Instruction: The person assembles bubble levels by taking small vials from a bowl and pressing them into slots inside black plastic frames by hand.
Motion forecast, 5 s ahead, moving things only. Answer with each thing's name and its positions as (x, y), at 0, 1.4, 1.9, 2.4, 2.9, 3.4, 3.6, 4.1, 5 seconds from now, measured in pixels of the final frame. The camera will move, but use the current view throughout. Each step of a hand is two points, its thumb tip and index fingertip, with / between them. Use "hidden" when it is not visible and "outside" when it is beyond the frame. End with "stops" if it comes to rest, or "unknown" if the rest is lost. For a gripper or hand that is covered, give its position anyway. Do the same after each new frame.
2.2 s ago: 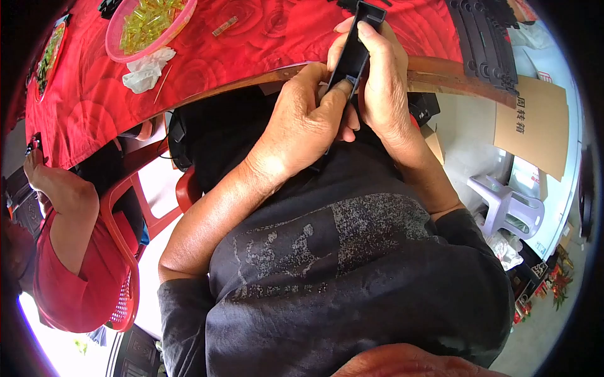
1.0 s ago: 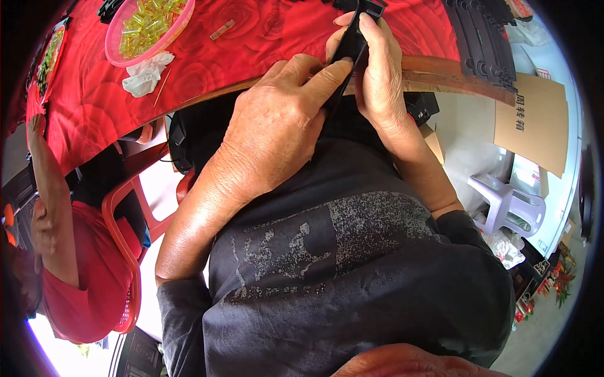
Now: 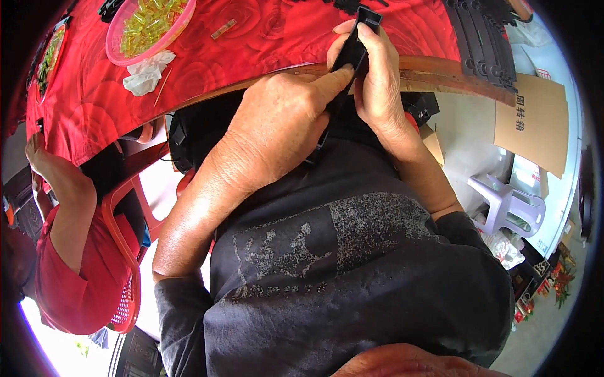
black plastic level frame: (343, 79) (341, 80) (340, 77) (346, 79) (348, 92) (342, 102) (341, 108) (337, 121) (328, 119)
left hand: (317, 111)/(345, 72) (317, 111)/(340, 71) (320, 102)/(346, 55) (340, 113)/(347, 50) (329, 95)/(332, 71) (320, 87)/(330, 62) (322, 105)/(329, 76) (322, 120)/(319, 101) (328, 127)/(318, 121)
right hand: (369, 27)/(338, 29) (362, 24)/(334, 32) (365, 43)/(321, 55) (354, 23)/(310, 47) (332, 38)/(301, 67) (320, 57)/(300, 78) (313, 79)/(293, 89) (319, 124)/(301, 108) (358, 122)/(340, 111)

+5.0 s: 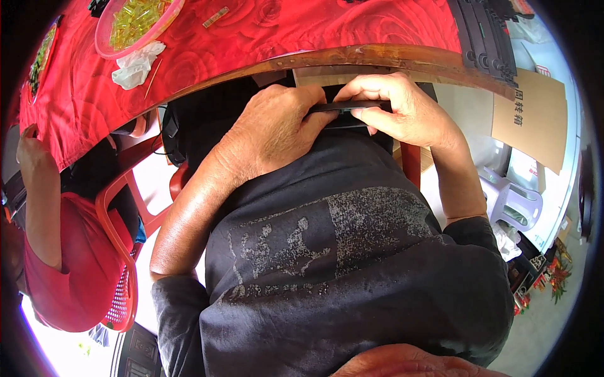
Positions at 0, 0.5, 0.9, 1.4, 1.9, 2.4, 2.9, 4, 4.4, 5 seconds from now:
black plastic level frame: (326, 109) (322, 113) (321, 112) (319, 114) (315, 108) (312, 110) (308, 105) (307, 99) (303, 97) (301, 95)
left hand: (326, 117)/(316, 111) (336, 122)/(325, 114) (340, 120)/(324, 114) (340, 124)/(326, 115) (322, 117)/(315, 108) (319, 117)/(312, 111) (311, 113)/(301, 106) (313, 106)/(294, 103) (308, 106)/(289, 99) (307, 103)/(284, 94)
right hand: (358, 112)/(338, 101) (358, 116)/(340, 106) (360, 112)/(343, 102) (357, 115)/(342, 103) (349, 110)/(334, 98) (346, 111)/(338, 103) (342, 109)/(330, 98) stops

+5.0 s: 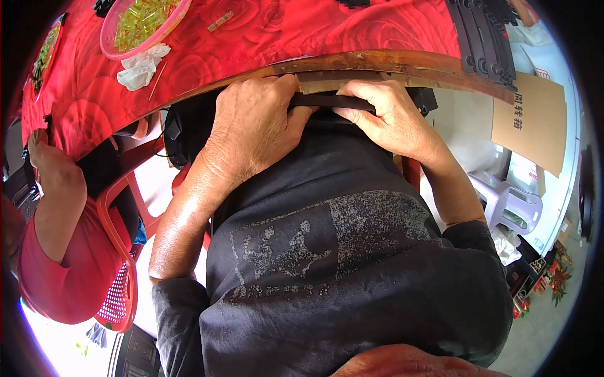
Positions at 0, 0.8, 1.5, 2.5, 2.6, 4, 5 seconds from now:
black plastic level frame: (302, 100) (301, 104) (309, 107) (321, 104) (321, 104) (348, 81) (351, 77)
left hand: (308, 107)/(286, 99) (307, 109)/(290, 104) (317, 116)/(299, 110) (316, 131)/(330, 102) (318, 134)/(336, 106) (336, 121)/(356, 71) (337, 122)/(363, 52)
right hand: (341, 111)/(344, 99) (339, 114)/(342, 102) (336, 119)/(334, 101) (341, 111)/(337, 98) (343, 111)/(340, 98) (409, 27)/(380, 27) (403, 20)/(363, 24)

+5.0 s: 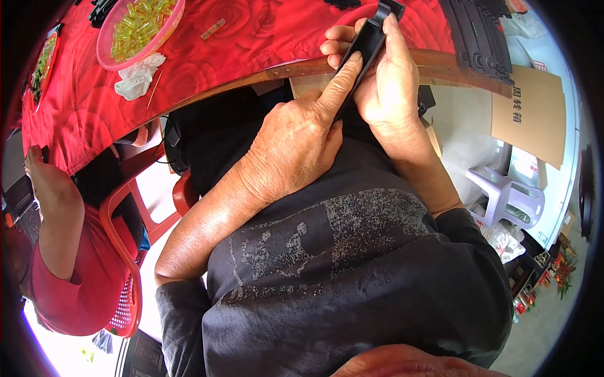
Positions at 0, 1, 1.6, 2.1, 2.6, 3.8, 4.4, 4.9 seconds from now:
left hand: (333, 124)/(356, 54) (335, 126)/(354, 53) (333, 127)/(350, 54) (335, 125)/(353, 53) (333, 129)/(348, 62) (338, 96)/(333, 83) (352, 73)/(353, 89) (350, 68)/(357, 86)
right hand: (395, 19)/(356, 26) (400, 20)/(362, 24) (391, 18)/(351, 26) (392, 21)/(351, 28) (387, 27)/(348, 35) (401, 23)/(357, 31) (404, 27)/(351, 45) (404, 29)/(350, 36)

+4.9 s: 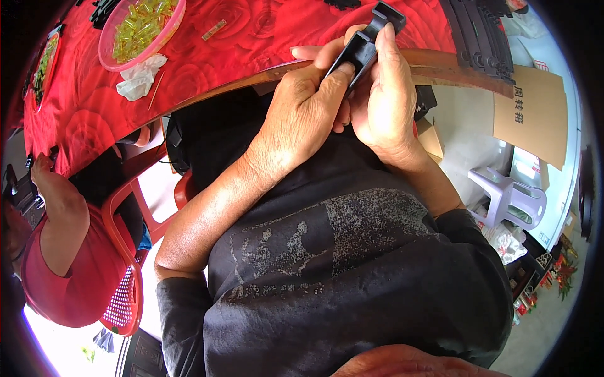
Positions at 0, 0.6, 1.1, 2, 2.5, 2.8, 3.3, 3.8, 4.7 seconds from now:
left hand: (348, 68)/(356, 86) (346, 70)/(358, 93) (343, 72)/(361, 64) (338, 76)/(354, 43) (342, 77)/(345, 106) (331, 92)/(329, 85) (335, 129)/(338, 83) (326, 125)/(339, 82) (336, 114)/(339, 71)
right hand: (403, 29)/(348, 36) (387, 33)/(335, 47) (388, 34)/(335, 46) (383, 32)/(326, 42) (396, 35)/(341, 54) (396, 35)/(342, 49) (399, 33)/(340, 40) (398, 35)/(332, 47) (381, 19)/(338, 33)

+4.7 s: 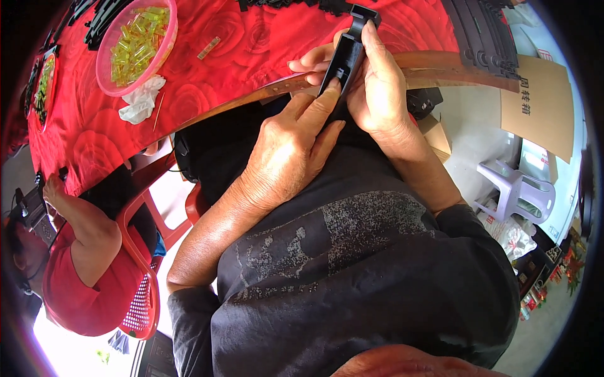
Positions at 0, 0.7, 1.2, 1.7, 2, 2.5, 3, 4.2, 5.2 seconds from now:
black plastic level frame: (337, 81) (333, 68) (333, 59) (336, 60) (339, 59) (338, 58) (346, 61) (319, 90) (316, 88)
left hand: (336, 128)/(337, 85) (328, 113)/(333, 65) (331, 109)/(331, 60) (335, 107)/(337, 61) (340, 106)/(338, 57) (342, 104)/(337, 56) (351, 114)/(349, 71) (300, 90)/(308, 63) (299, 107)/(291, 96)
right hand: (378, 26)/(334, 44) (382, 29)/(312, 47) (376, 20)/(302, 40) (375, 24)/(316, 39) (378, 20)/(315, 36) (368, 20)/(308, 45) (383, 19)/(333, 26) (303, 61)/(279, 91) (389, 12)/(365, 11)

